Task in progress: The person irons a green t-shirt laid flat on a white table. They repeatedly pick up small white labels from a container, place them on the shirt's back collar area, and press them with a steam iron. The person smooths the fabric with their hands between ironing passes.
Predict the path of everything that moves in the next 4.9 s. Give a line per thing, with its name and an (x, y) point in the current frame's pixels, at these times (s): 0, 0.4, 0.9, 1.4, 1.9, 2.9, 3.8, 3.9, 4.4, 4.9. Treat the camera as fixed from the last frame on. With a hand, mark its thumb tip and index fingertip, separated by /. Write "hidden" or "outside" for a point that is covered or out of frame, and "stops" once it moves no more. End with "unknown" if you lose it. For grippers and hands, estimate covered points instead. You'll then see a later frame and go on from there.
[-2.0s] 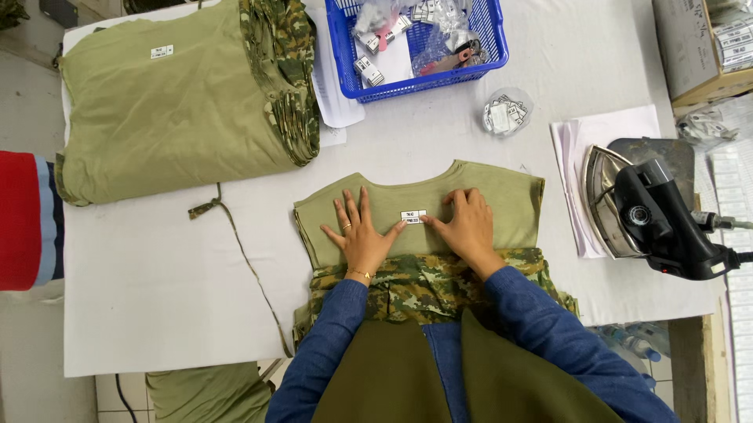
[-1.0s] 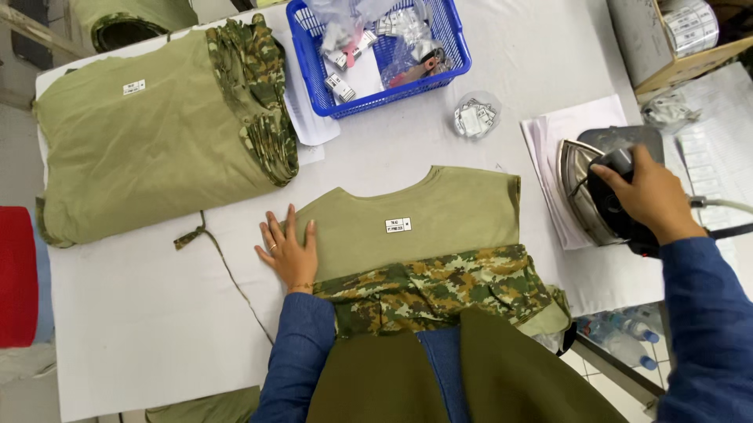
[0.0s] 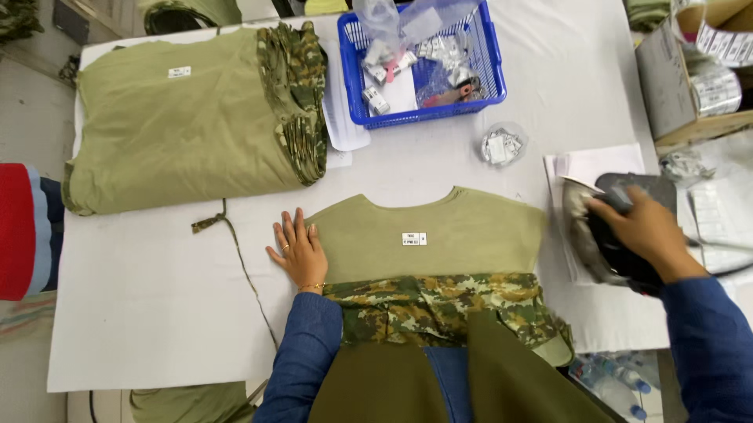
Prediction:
black steam iron: (616, 235) (650, 241) stops
small white label: hidden hidden hidden hidden hidden (502, 136) (415, 238) (423, 243) (411, 242) (416, 238)
green t-shirt panel: hidden hidden (428, 301) (421, 247) (423, 244) (418, 240) stops
left hand: (312, 229)/(299, 212) (353, 249)/(344, 234) (398, 305)/(404, 294) (343, 219)/(332, 217) (338, 210)/(333, 210) (370, 235)/(355, 209) (421, 238)/(403, 220) (428, 244)/(416, 224) (403, 246)/(362, 215) (403, 242)/(363, 211)
right hand: (585, 203)/(617, 202) (556, 244)/(566, 223) (465, 314)/(455, 298) (496, 214)/(502, 210) (502, 206)/(512, 204) (498, 141)/(506, 131) (461, 231)/(474, 212) (426, 251)/(433, 231) (427, 244)/(444, 232) (429, 241)/(451, 230)

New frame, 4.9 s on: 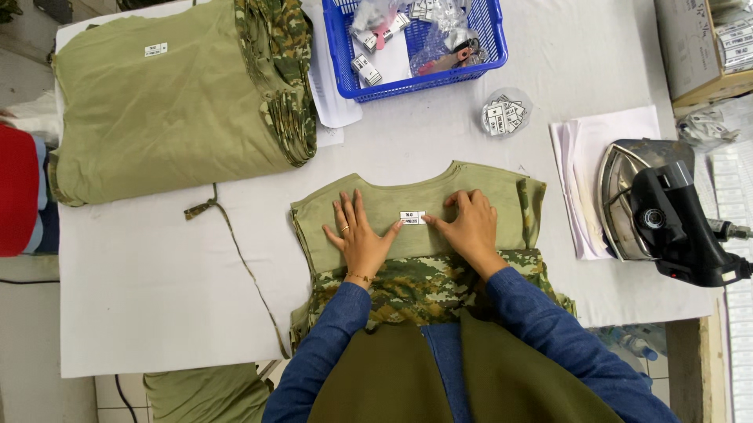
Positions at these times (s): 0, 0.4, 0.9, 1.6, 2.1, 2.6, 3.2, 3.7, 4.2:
black steam iron: (664, 213) (664, 213) (660, 208) (398, 215) (649, 204) (666, 211) stops
green t-shirt panel: hidden hidden hidden hidden hidden (429, 281) (420, 238) (414, 221) (417, 219)
left hand: (400, 223)/(357, 192) (400, 224)/(359, 193) (327, 207)/(304, 191) (299, 210)/(300, 204) (299, 212)/(300, 206) (417, 273)/(417, 269) (336, 249)/(331, 233) (314, 211)/(313, 202) (391, 220)/(382, 192)
right hand: (428, 221)/(450, 208) (428, 221)/(450, 207) (647, 168)/(695, 176) (358, 238)/(367, 207) (633, 160)/(669, 154) (443, 311)/(451, 301) (510, 232)/(507, 215) (500, 182)/(505, 176) (495, 154)/(502, 141)

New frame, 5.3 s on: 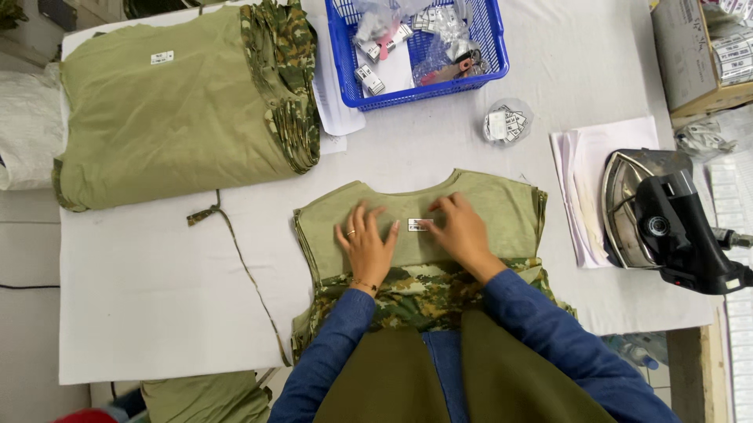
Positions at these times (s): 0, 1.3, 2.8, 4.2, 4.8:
black steam iron: (666, 220) (666, 220) (592, 217) (664, 234) (664, 234)
green t-shirt panel: hidden hidden hidden (470, 281) (425, 231)
left hand: (398, 223)/(382, 212) (392, 222)/(356, 196) (314, 215)/(309, 197) (452, 310)/(449, 285) (335, 205)/(336, 203)
right hand: (424, 225)/(431, 212) (461, 223)/(475, 219) (553, 202)/(566, 184) (520, 242)/(526, 238) (507, 205)/(514, 194)

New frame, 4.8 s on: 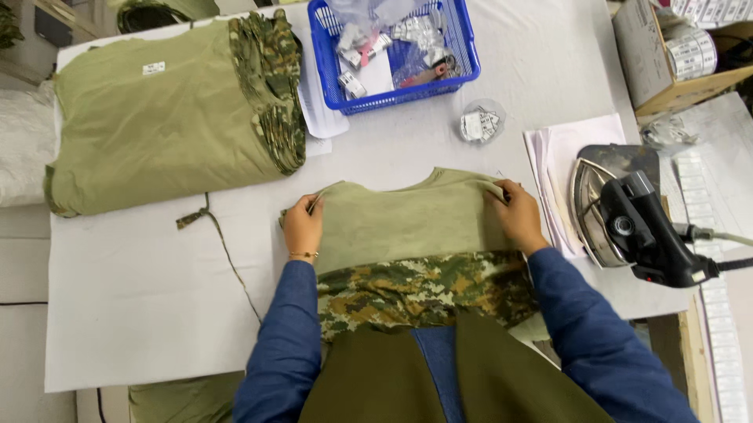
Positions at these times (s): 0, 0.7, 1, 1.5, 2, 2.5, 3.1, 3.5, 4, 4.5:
black steam iron: (633, 221) (633, 221) (633, 221) (633, 221) (633, 221) (633, 221) (633, 221) (633, 221) (622, 216) (478, 204)
small white label: hidden hidden hidden (419, 193) (406, 210) (398, 213) stops
left hand: (320, 201)/(321, 200) (378, 218)/(367, 194) (341, 211)/(318, 190) (369, 215)/(349, 190) (365, 211)/(344, 189) (387, 217)/(346, 185) (387, 216)/(350, 186) (386, 217)/(352, 187) (303, 208)/(289, 201) (294, 208)/(290, 213)
right hand: (486, 198)/(492, 188) (470, 178)/(472, 162) (473, 122)/(479, 112) (420, 208)/(413, 189) (411, 214)/(417, 188) (405, 214)/(428, 193) (407, 215)/(429, 196) (406, 214)/(429, 197) (611, 177)/(632, 172) (453, 210)/(452, 194)

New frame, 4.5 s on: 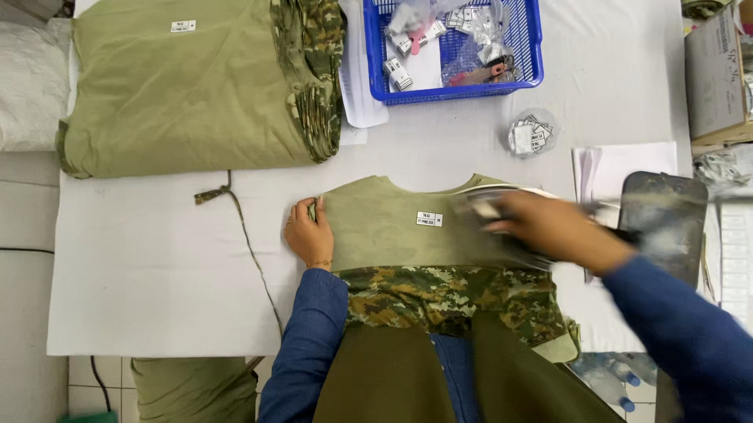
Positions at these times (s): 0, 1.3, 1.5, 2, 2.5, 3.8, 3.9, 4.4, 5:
black steam iron: (522, 228) (679, 248) stops
green t-shirt panel: hidden (444, 311) (441, 305) (439, 293) (434, 230) stops
left hand: (321, 200)/(315, 204) (446, 298)/(440, 293) (428, 308)/(426, 293) (405, 299)/(410, 298) (359, 197)/(350, 199) (374, 203)/(357, 177) (374, 203)/(357, 177) (393, 236)/(388, 207) (326, 206)/(315, 206)
right hand: (495, 230)/(493, 211) (461, 311)/(461, 312) (447, 305)/(461, 308) (479, 304)/(478, 298) (523, 219)/(522, 204) (519, 141)/(537, 117) (523, 137)/(532, 128) (537, 130)/(545, 131) (547, 140)/(552, 131)

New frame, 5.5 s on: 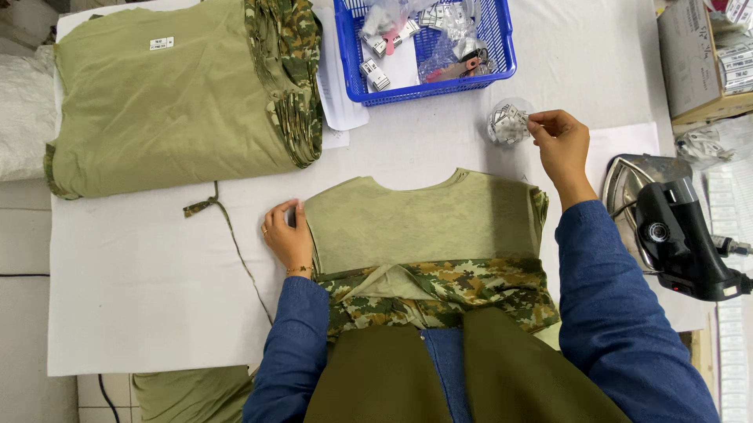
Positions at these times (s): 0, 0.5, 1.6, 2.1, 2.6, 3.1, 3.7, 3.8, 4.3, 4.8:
black steam iron: (667, 226) (667, 226) (667, 226) (667, 226) (662, 224) (557, 218) (501, 215) (603, 218) (684, 233) (684, 233)
small white label: (520, 123) (416, 212) (416, 217) (417, 217) (418, 219) (418, 219) (418, 219) (418, 219) (418, 219) hidden
green t-shirt panel: hidden hidden hidden hidden hidden hidden hidden hidden (426, 265) (424, 226)
left hand: (302, 207)/(296, 206) (416, 212)/(417, 212) (405, 225)/(368, 188) (406, 226)/(368, 187) (346, 211)/(323, 187) (321, 210)/(312, 192) (372, 256)/(358, 238) (397, 283)/(388, 271) (388, 262)/(394, 250) (346, 195)/(345, 197)
right hand: (529, 125)/(532, 119) (424, 221)/(433, 208) (429, 222)/(452, 214) (428, 222)/(452, 214) (658, 188)/(707, 195) (533, 208)/(547, 186) (472, 204)/(490, 183) (574, 179)/(599, 175) (451, 253)/(469, 223) (504, 203)/(505, 189)

